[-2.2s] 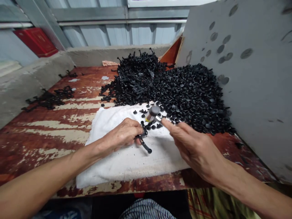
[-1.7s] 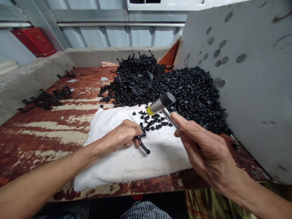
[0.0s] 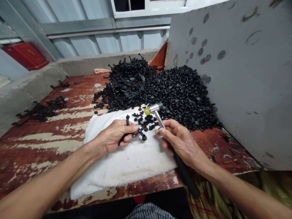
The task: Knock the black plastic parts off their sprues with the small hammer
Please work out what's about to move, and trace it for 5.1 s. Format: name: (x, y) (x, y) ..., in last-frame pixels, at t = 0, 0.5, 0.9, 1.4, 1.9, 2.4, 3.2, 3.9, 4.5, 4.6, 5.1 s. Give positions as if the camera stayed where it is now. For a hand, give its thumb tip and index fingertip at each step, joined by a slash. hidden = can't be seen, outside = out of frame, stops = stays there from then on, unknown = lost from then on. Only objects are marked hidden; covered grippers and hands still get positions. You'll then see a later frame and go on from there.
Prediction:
small hammer with yellow tip and black handle: (170, 143) (173, 143) (173, 144) (168, 133) (177, 133) (176, 138) (191, 147) (188, 146) (182, 137) (187, 137) (186, 137)
black plastic linkage with curved arms: (133, 132) (135, 131) (135, 131) (135, 131) (135, 131) (134, 135) (143, 143) (142, 143) (142, 143) (142, 142) (138, 140)
left hand: (142, 129)/(137, 130) (139, 127)/(138, 128) (140, 127)/(138, 128) (140, 127)/(138, 127) (140, 127)/(137, 127) (138, 125)/(134, 129) (150, 134)/(141, 141) (149, 135)/(140, 141) (148, 135)/(140, 139) (148, 135)/(140, 140) (147, 132)/(140, 138)
right hand: (157, 128)/(158, 129) (162, 130)/(164, 131) (163, 130)/(163, 133) (172, 137)/(157, 122) (174, 136)/(160, 119) (176, 139)/(161, 125) (185, 143)/(175, 129) (184, 143)/(171, 128) (184, 142)/(165, 125) (184, 141)/(167, 121) (180, 137)/(168, 122)

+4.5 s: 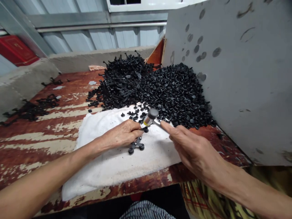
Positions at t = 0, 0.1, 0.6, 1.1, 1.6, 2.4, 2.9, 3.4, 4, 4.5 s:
small hammer with yellow tip and black handle: (176, 135) (180, 135) (179, 135) (169, 144) (168, 145) (164, 145) (166, 141) (160, 144) (169, 140) (172, 140)
black plastic linkage with curved arms: (136, 141) (137, 141) (132, 138) (103, 128) (105, 127) (127, 123) (136, 128) (130, 144) (139, 138) (141, 137)
left hand: (143, 133)/(135, 138) (143, 133)/(134, 138) (142, 130)/(135, 136) (111, 122)/(113, 125) (111, 121)/(112, 121) (125, 114)/(125, 112) (121, 132)/(116, 138) (136, 141)/(133, 145) (139, 126)/(137, 120) (144, 130)/(138, 138)
right hand: (178, 140)/(159, 122) (178, 139)/(161, 119) (174, 135)/(163, 119) (160, 137)/(162, 131) (158, 139)/(161, 136) (143, 137)/(150, 135) (149, 134)/(156, 138) (144, 139)/(149, 138) (154, 134)/(158, 134) (158, 128)/(159, 131)

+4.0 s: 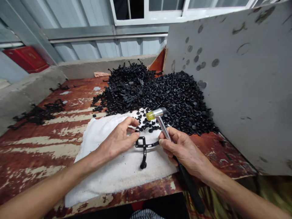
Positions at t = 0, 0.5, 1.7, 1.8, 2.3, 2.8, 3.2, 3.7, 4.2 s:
small hammer with yellow tip and black handle: (172, 147) (175, 147) (178, 149) (179, 149) (178, 149) (180, 149) (177, 139) stops
black plastic linkage with curved arms: (143, 144) (144, 143) (143, 138) stops
left hand: (143, 132)/(141, 126) (148, 136)/(142, 144) (149, 129)/(140, 136) (149, 129)/(140, 136) (149, 129)/(140, 136) (148, 130)/(139, 136) stops
right hand: (158, 140)/(162, 140) (161, 134)/(162, 137) (165, 137)/(167, 140) (165, 137)/(167, 140) (166, 138)/(167, 141) (169, 136)/(165, 138) (179, 139)/(163, 121) (177, 138)/(161, 120) (175, 139)/(160, 123)

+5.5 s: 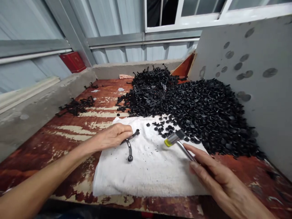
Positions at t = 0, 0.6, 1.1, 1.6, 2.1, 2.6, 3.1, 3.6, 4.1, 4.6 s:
small hammer with yellow tip and black handle: hidden (163, 145) (178, 158) (182, 161) (191, 163) (205, 168) (201, 168) (188, 159) (188, 157) (189, 157)
black plastic linkage with curved arms: (129, 141) (129, 142) (94, 98) stops
black plastic linkage with curved arms: hidden hidden hidden hidden (135, 109) (179, 165) (184, 167) (143, 129) (141, 129) (141, 129)
left hand: (133, 133)/(123, 137) (131, 137)/(123, 141) (109, 101)/(106, 105) (128, 109)/(132, 105) (138, 115)/(137, 106) (179, 175)/(175, 168) (191, 167)/(183, 173) (150, 126)/(144, 131) (148, 125)/(143, 130) (147, 125)/(142, 130)

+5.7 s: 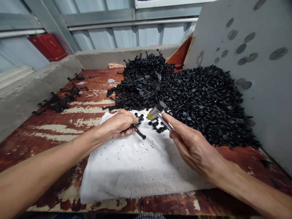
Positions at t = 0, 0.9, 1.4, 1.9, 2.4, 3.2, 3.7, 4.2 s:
small hammer with yellow tip and black handle: (178, 135) (165, 126) (171, 123) (172, 127) (167, 126) (180, 142) (175, 136) (164, 136)
black plastic linkage with curved arms: (136, 126) (135, 126) (132, 126) (130, 127) (128, 126) (131, 133) (133, 131) (138, 129)
left hand: (139, 122)/(136, 127) (138, 124)/(135, 127) (136, 123)/(133, 126) (133, 123)/(130, 127) (132, 121)/(129, 126) (142, 131)/(127, 134) (143, 131)/(131, 135) (138, 122)/(133, 121)
right hand: (173, 133)/(161, 115) (163, 124)/(149, 110) (170, 122)/(156, 112) (166, 123)/(150, 113) (163, 124)/(149, 113) (171, 132)/(161, 118) (160, 125)/(159, 126) (148, 121)/(152, 124)

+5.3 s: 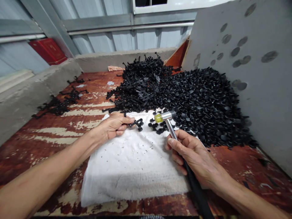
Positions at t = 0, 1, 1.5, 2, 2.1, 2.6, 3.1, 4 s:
small hammer with yellow tip and black handle: (179, 148) (179, 148) (180, 148) (179, 148) (179, 148) (163, 125) (168, 121) (191, 150)
black plastic linkage with curved arms: (133, 123) (133, 124) (133, 123) (133, 124) (133, 124) (133, 124) (133, 125) (142, 134)
left hand: (135, 121)/(132, 121) (136, 120)/(133, 121) (135, 121)/(132, 122) (136, 121)/(132, 122) (135, 120)/(130, 120) (137, 120)/(129, 119) (137, 121)/(131, 121) (149, 128)/(144, 132)
right hand: (165, 137)/(169, 145) (166, 137)/(171, 145) (166, 137)/(172, 145) (167, 138)/(172, 145) (167, 136)/(169, 145) (164, 129)/(149, 111) (165, 126)/(150, 105) (182, 142)/(174, 129)

